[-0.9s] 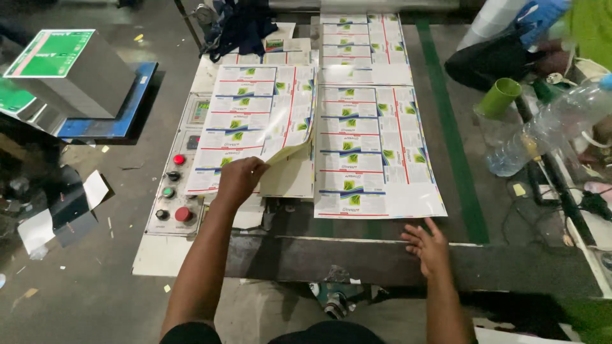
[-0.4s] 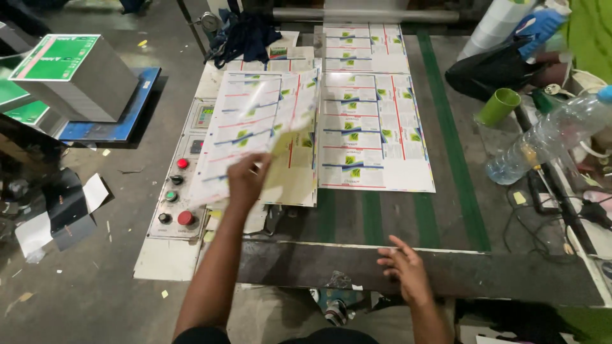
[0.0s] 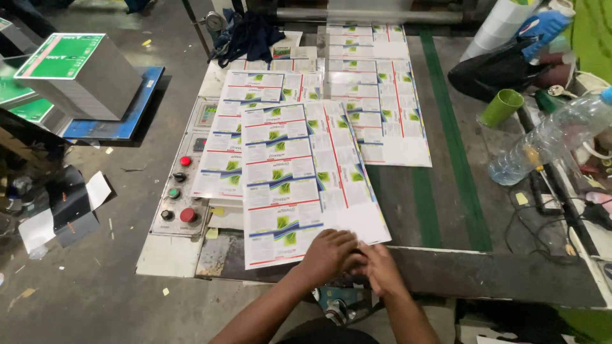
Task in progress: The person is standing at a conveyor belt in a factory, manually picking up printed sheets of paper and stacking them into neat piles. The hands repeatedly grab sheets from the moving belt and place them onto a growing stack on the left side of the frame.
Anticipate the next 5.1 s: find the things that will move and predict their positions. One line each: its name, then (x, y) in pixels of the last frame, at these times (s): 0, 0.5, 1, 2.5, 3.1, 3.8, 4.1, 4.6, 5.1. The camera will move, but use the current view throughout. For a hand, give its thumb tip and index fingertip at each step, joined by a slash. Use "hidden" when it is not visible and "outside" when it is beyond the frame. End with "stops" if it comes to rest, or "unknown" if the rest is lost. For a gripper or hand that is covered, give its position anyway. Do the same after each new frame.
printed label sheet: (306, 182) (380, 190) (381, 178) (374, 71) stops
printed label sheet: (247, 110) (247, 110) (270, 140) (346, 175) (395, 196) (379, 149) (376, 56) stops
printed label sheet: hidden hidden hidden (265, 169) (260, 153) (255, 157) (277, 173) (338, 186) (396, 213)
printed label sheet: hidden hidden hidden (273, 81) (273, 81) (273, 81) (273, 81) (273, 81) (267, 134)
left hand: (349, 251)/(351, 237) (292, 211)/(282, 187) (273, 199)/(273, 196) (315, 219)/(309, 199) (248, 188)/(238, 168) (272, 222)/(272, 210) (309, 237)/(310, 227) (307, 211)/(307, 199) (281, 199)/(281, 190)
right hand: (365, 243)/(358, 239) (436, 273)/(433, 269) (429, 253)/(427, 250) (430, 236)/(431, 227) (463, 271)/(463, 264) (421, 209)/(419, 206) (393, 237)/(392, 229) (404, 252)/(400, 248) (455, 290)/(452, 286)

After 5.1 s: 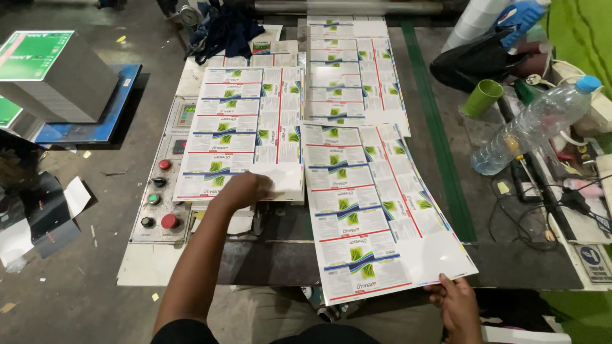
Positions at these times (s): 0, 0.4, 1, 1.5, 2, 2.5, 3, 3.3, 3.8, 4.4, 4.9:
printed label sheet: (375, 205) (374, 189) (347, 74) (347, 74) (347, 74) (347, 74) (347, 74) (347, 74) (347, 74) (347, 74) hidden
printed label sheet: (245, 129) (244, 128) (237, 136) (279, 155) (336, 189) (375, 195) (361, 169) (361, 139) stops
printed label sheet: hidden hidden (220, 151) (220, 151) (220, 151) (248, 136) (253, 159) (258, 168) (308, 193) (380, 206) (372, 202)
printed label sheet: hidden hidden hidden hidden hidden hidden (239, 81) (239, 81) (239, 81) (245, 130) (238, 134)
left hand: (267, 194)/(267, 185) (258, 175)/(256, 175) (225, 164)/(227, 171) (340, 245)/(335, 234) (295, 223)/(293, 205) (264, 198)/(263, 194) (269, 207)/(270, 204) (290, 223)/(290, 216) (334, 243)/(331, 236) (277, 195)/(273, 185) (263, 183)/(261, 182)
right hand: (441, 274)/(438, 271) (428, 266)/(426, 264) (408, 226)/(409, 220) (348, 248)/(342, 240) (406, 255)/(401, 249) (440, 275)/(437, 274) (411, 237)/(410, 235) (403, 236)/(404, 226) (380, 249)/(375, 245) (447, 276)/(444, 274) (435, 275)/(434, 271)

